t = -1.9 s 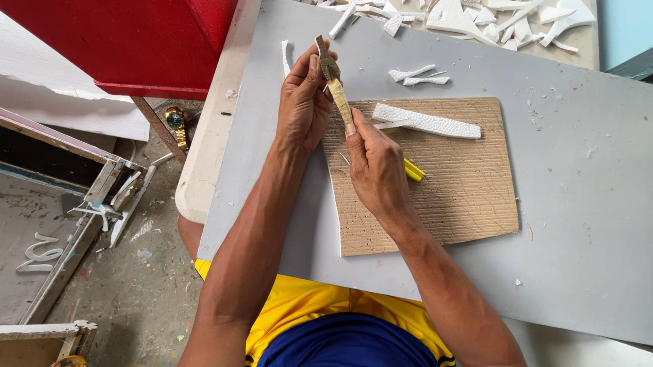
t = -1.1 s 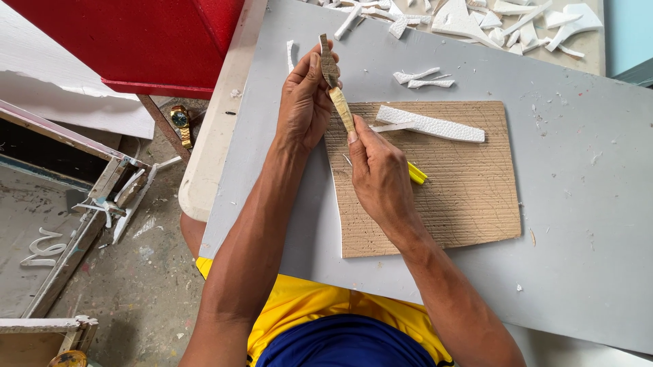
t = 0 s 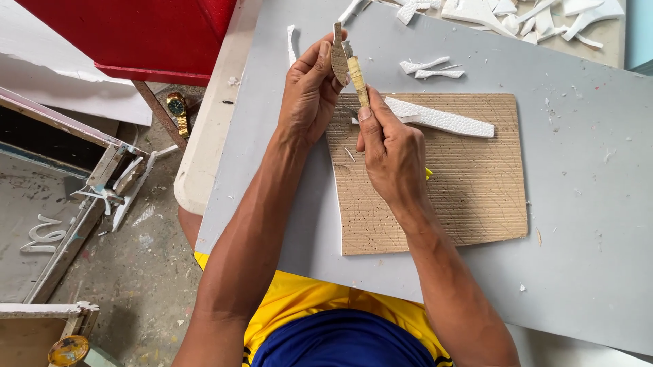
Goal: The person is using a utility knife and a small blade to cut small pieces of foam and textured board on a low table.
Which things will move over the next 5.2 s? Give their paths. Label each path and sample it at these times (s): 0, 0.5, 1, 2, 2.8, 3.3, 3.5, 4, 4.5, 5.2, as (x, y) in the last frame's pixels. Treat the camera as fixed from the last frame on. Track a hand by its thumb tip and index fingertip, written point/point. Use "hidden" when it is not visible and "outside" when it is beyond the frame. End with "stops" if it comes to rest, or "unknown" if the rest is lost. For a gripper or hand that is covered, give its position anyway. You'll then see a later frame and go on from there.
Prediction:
small blade with tape-wrapped handle: (360, 87) (356, 87) (357, 87) (353, 85) (355, 84) (354, 91) (355, 94) (356, 100) (362, 89) (356, 90)
left hand: (326, 50)/(340, 34) (325, 49)/(338, 33) (325, 50)/(338, 34) (324, 51)/(333, 32) (322, 47)/(334, 28) (320, 47)/(331, 30) (321, 47)/(330, 29) (317, 47)/(326, 28) (322, 48)/(332, 28) (321, 47)/(332, 30)
right hand: (364, 115)/(368, 87) (361, 113)/(366, 87) (360, 114)/(366, 88) (356, 111)/(366, 87) (360, 112)/(367, 88) (361, 118)/(366, 94) (361, 120)/(365, 95) (364, 124)/(369, 102) (363, 117)/(368, 89) (360, 117)/(366, 90)

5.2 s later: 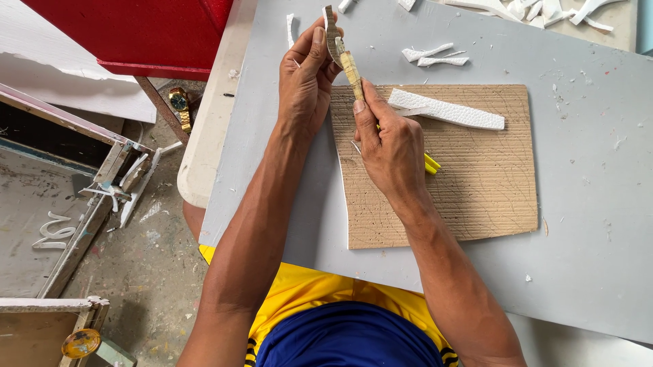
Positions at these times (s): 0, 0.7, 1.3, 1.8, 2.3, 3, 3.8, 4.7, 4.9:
small leaf-shaped foam piece with brown textured face: (332, 39) (330, 43) (358, 71) (377, 72) (361, 47) (363, 49) stops
small blade with tape-wrapped handle: (354, 81) (426, 44) (471, 62) (471, 62) (471, 25) (384, 91) (375, 91) stops
left hand: (318, 38)/(329, 20) (319, 36)/(333, 18) (355, 47)/(359, 57) (365, 63)/(373, 61) (343, 46)/(357, 32) (347, 52)/(360, 37) stops
right hand: (359, 108)/(365, 81) (429, 72)/(435, 57) (378, 67)/(380, 48) (390, 58)/(388, 47) (469, 43)/(476, 38) (374, 105)/(381, 85) (371, 98)/(364, 98) (369, 96)/(361, 99) (368, 98)/(361, 108)

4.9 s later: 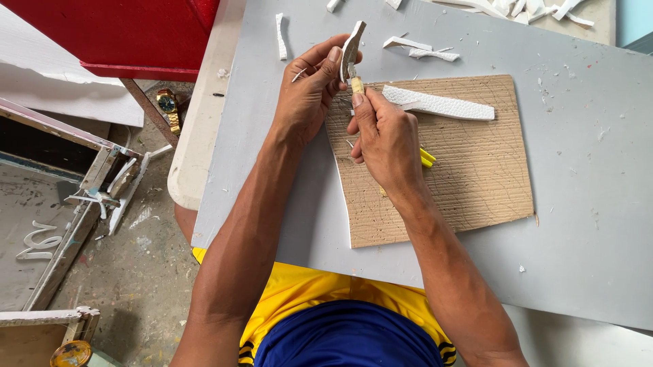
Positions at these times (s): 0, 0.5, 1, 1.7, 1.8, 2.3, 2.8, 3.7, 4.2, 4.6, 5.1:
small blade with tape-wrapped handle: (358, 90) (368, 89) (359, 91) (359, 92) (359, 92) (357, 93) (383, 83) (367, 88) (364, 87) (372, 87) (366, 89)
right hand: (354, 100)/(347, 110) (366, 100)/(364, 81) (359, 105)/(363, 84) (356, 107)/(366, 83) (355, 107)/(366, 84) (355, 109)/(366, 86) (380, 92)/(381, 72) (362, 99)/(359, 83) (359, 99)/(354, 89) (370, 100)/(379, 77) (364, 102)/(373, 78)

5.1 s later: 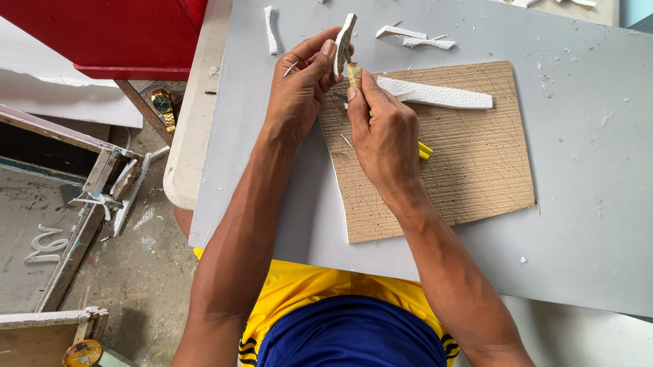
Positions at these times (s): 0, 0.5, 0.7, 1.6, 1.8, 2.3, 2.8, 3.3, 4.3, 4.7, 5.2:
right hand: (354, 95)/(363, 71) (352, 95)/(361, 69) (352, 95)/(363, 69) (362, 85)/(362, 66) (363, 85)/(364, 67) (360, 86)/(358, 72) (360, 87)/(361, 69) (362, 89)/(368, 68) (360, 89)/(369, 67) stops

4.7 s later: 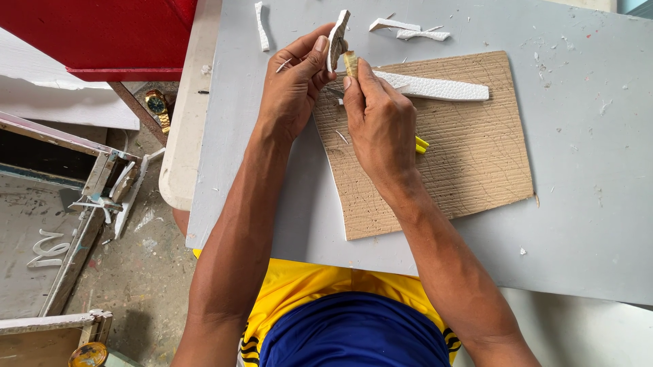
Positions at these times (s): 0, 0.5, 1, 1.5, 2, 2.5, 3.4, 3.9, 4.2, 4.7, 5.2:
small leaf-shaped foam piece with brown textured face: (337, 41) (338, 43) (340, 43) (354, 59) (325, 31) (326, 33) (329, 33) stops
small blade with tape-wrapped handle: (352, 69) (349, 73) (384, 62) (400, 62) (385, 67) (356, 80) (355, 79) (353, 81) (361, 77) (353, 77) (350, 75)
left hand: (322, 48)/(331, 28) (322, 47)/(333, 30) (327, 51)/(338, 29) (340, 62)/(354, 44) (320, 44)/(324, 15) (323, 49)/(325, 14) (328, 51)/(327, 14) (326, 46)/(328, 14) stops
right hand: (350, 84)/(361, 61) (346, 87)/(356, 65) (382, 75)/(388, 55) (377, 67)/(373, 62) (376, 84)/(381, 52) (356, 95)/(356, 67) (356, 94)/(360, 70) (355, 97)/(358, 73) (365, 95)/(372, 67) (356, 98)/(363, 68) (354, 98)/(361, 67)

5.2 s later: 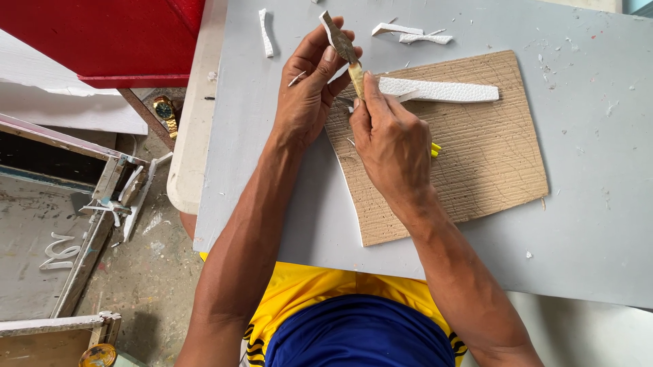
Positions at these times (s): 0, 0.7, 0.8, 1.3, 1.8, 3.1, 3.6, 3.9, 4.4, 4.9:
small blade with tape-wrapped handle: (358, 84) (359, 81) (357, 81) (356, 81) (355, 81) (356, 78) (377, 75) (360, 75) (354, 78) (352, 79)
right hand: (361, 105)/(368, 75) (362, 100)/(368, 70) (361, 100)/(365, 70) (359, 98)/(360, 68) (358, 100)/(361, 72) (356, 101)/(367, 69) (375, 96)/(387, 70) (359, 95)/(368, 64) (356, 95)/(356, 66) (353, 97)/(354, 68)

